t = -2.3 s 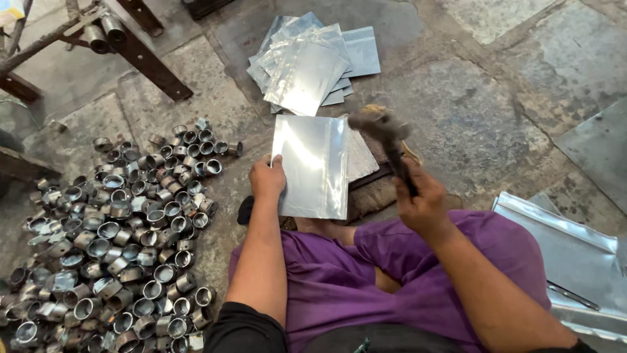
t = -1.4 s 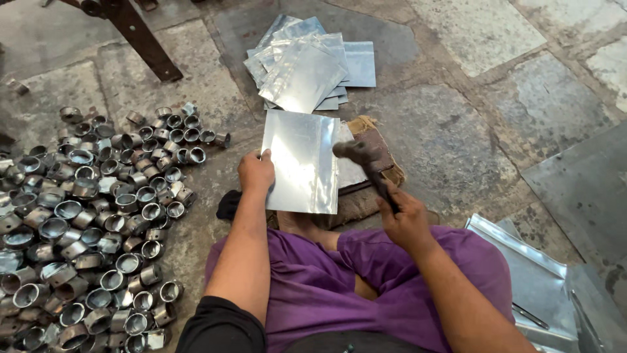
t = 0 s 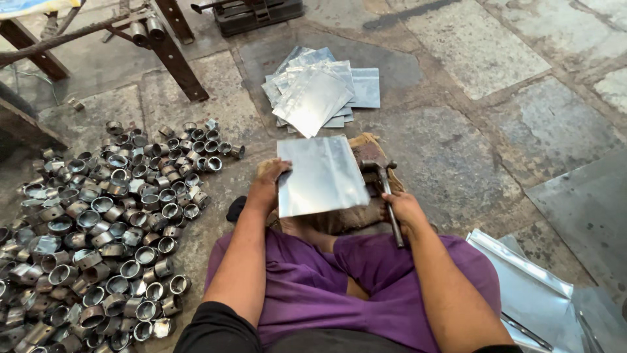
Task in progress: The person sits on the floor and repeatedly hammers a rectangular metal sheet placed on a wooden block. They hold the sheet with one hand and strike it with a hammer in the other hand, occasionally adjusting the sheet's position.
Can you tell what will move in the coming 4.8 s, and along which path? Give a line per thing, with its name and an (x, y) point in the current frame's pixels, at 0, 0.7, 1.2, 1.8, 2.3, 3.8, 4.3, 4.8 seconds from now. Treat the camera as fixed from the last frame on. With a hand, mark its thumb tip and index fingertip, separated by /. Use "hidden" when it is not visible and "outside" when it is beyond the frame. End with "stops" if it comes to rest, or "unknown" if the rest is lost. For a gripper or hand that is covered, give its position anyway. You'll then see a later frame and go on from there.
metal hammer: (386, 190) (381, 193) (446, 164) (383, 171) (358, 177) (406, 173) (409, 169) (404, 162)
rectangular metal sheet: (319, 176) (298, 168) (289, 152) (288, 148) (287, 147) (293, 156) (298, 158) (298, 160)
left hand: (286, 176)/(291, 168) (282, 174)/(274, 178) (278, 163)/(263, 165) (277, 159)/(260, 161) (276, 158)/(261, 158) (281, 165)/(255, 155) stops
right hand: (384, 194)/(382, 195) (376, 188)/(375, 190) (412, 185)/(428, 161) (368, 188)/(373, 176) (355, 195)/(357, 183) (385, 185)/(390, 179) (385, 184)/(389, 166) (383, 182)/(385, 170)

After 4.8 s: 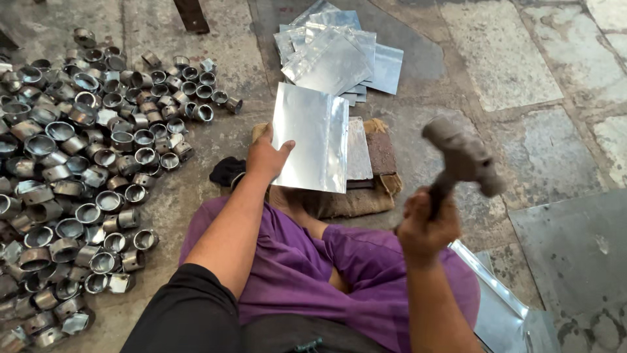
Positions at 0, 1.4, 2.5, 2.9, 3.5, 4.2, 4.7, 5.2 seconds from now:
metal hammer: (447, 180) (409, 166) (420, 159) (394, 166) (408, 163) (415, 158) (413, 160) (377, 168)
rectangular metal sheet: (311, 138) (313, 152) (313, 160) (308, 164) (303, 170) (299, 174) (294, 165) (290, 157)
left hand: (294, 144)/(267, 124) (293, 153)/(274, 140) (301, 157)/(275, 136) (300, 158)/(278, 130) (296, 162)/(272, 143) (296, 166)/(273, 142) (291, 158)/(265, 136) (282, 152)/(265, 147)
right hand: (417, 196)/(421, 181) (403, 188)/(410, 175) (411, 185)/(410, 176) (387, 179)/(394, 173) (403, 185)/(406, 177) (403, 173)/(403, 165) (396, 174)/(395, 174) (371, 181)/(376, 180)

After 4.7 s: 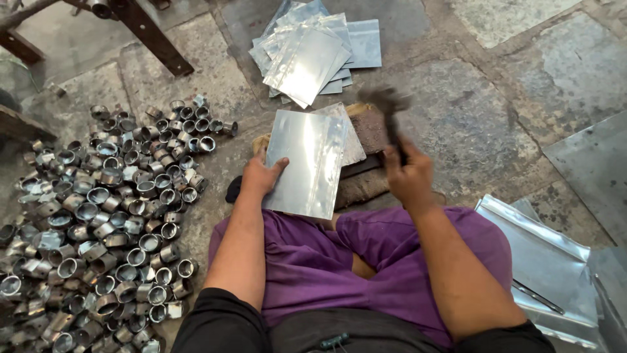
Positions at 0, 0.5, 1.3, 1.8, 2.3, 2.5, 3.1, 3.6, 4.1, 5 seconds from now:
metal hammer: (392, 129) (361, 147) (371, 160) (379, 152) (386, 149) (389, 149) (401, 168) stops
rectangular metal sheet: (306, 164) (300, 157) (281, 96) (333, 31) stops
rectangular metal sheet: (537, 250) (537, 250) (537, 250) (537, 250) (537, 250) (537, 250) (537, 250) (524, 249) (534, 228) (341, 115)
left hand: (288, 160)/(261, 147) (279, 156)/(266, 156) (246, 118)/(252, 113) (299, 136)/(295, 131) (287, 169)/(286, 166) (292, 171)/(287, 164) (283, 158)/(281, 156) (286, 156)/(284, 158) (291, 152)/(290, 152) (320, 134)/(338, 143)
right hand: (384, 147)/(386, 147) (364, 161)/(370, 158) (369, 169)/(376, 152) (376, 169)/(383, 150) (379, 163)/(386, 145) (376, 162)/(386, 150) (533, 206)/(550, 200) (559, 261)/(588, 273) (558, 224)/(559, 225) (425, 148)/(425, 143)

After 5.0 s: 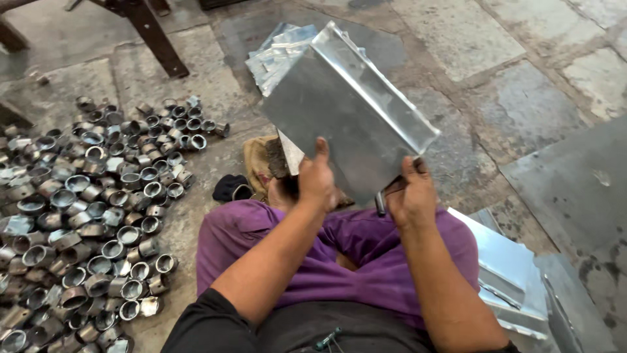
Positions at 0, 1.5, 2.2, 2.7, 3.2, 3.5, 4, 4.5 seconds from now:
metal hammer: (379, 199) (372, 164) (340, 179) (562, 249) (523, 162) (375, 175) (554, 239) (506, 144)
rectangular metal sheet: (348, 116) (286, 147) (269, 129) stops
left hand: (318, 141)/(331, 153) (275, 154)/(269, 157) (275, 141)/(260, 141) (276, 142)/(262, 143) (274, 143)/(259, 145) (275, 143)/(256, 143) (275, 144)/(245, 136) (274, 144)/(247, 135)
right hand: (408, 157)/(408, 152) (368, 187)/(369, 185) (353, 213)/(356, 207) (441, 213)/(440, 204) (469, 194)/(446, 189) (367, 209)/(368, 209) (524, 247)/(490, 211) (432, 195)/(416, 199)

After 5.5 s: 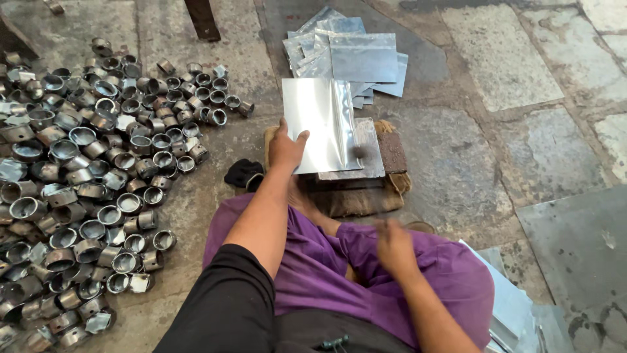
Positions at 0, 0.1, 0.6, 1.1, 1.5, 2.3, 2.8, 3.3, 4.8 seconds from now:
metal hammer: (372, 188) (368, 181) (579, 312) (595, 242) (380, 177) (395, 154) (393, 173) (602, 297) (438, 195)
right hand: (377, 224)/(382, 230) (381, 219)/(383, 229) (416, 232)/(416, 234) (524, 240)/(523, 233) (389, 216)/(390, 222) (396, 194)/(401, 198) (378, 210)/(384, 205) (459, 227)/(462, 219) (401, 217)/(411, 206)

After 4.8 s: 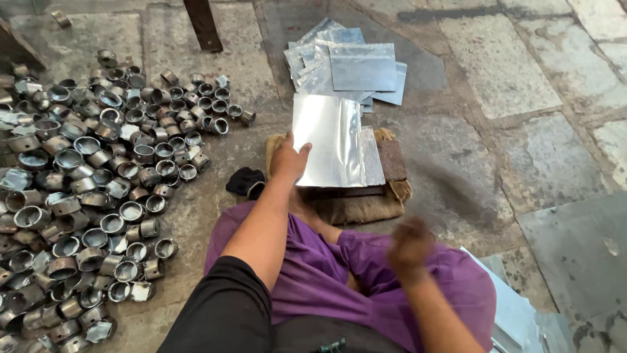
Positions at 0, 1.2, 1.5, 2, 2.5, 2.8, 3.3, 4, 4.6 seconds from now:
metal hammer: (436, 201) (597, 248) (360, 177) (559, 299) (612, 233) (372, 184) (592, 311) (610, 295) (596, 273)
rectangular metal sheet: (328, 140) (328, 142) (328, 142) (329, 148) (330, 146) (331, 149) (330, 150) (332, 156) (332, 159)
right hand: (399, 223)/(410, 212) (565, 258)/(546, 227) (372, 202)/(376, 194) (463, 232)/(460, 217) (532, 239)/(545, 213) (377, 211)/(381, 206) (564, 309)/(554, 271) (495, 241)/(484, 232) (558, 258)/(538, 233)

